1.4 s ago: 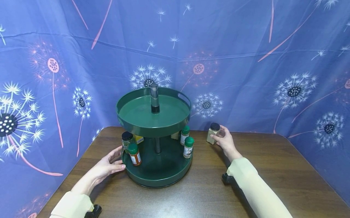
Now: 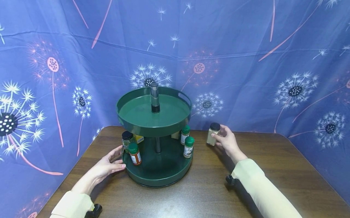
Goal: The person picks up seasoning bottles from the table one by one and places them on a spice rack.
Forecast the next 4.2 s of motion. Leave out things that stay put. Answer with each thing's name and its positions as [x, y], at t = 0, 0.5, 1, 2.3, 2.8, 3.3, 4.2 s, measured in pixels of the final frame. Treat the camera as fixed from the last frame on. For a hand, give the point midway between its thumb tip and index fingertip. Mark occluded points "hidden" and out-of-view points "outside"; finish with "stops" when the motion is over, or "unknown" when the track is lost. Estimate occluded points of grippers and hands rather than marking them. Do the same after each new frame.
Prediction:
beige seasoning bottle with black cap: [213, 134] [212, 134] [213, 131] [199, 138] [189, 145] [183, 149] [179, 156]
right hand: [220, 131] [219, 129] [219, 127] [204, 134] [193, 141] [187, 147] [184, 153]

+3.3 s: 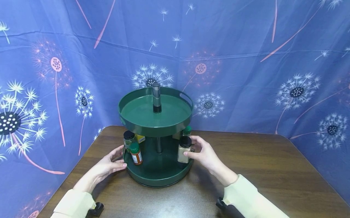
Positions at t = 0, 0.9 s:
beige seasoning bottle with black cap: [184, 150] [180, 157]

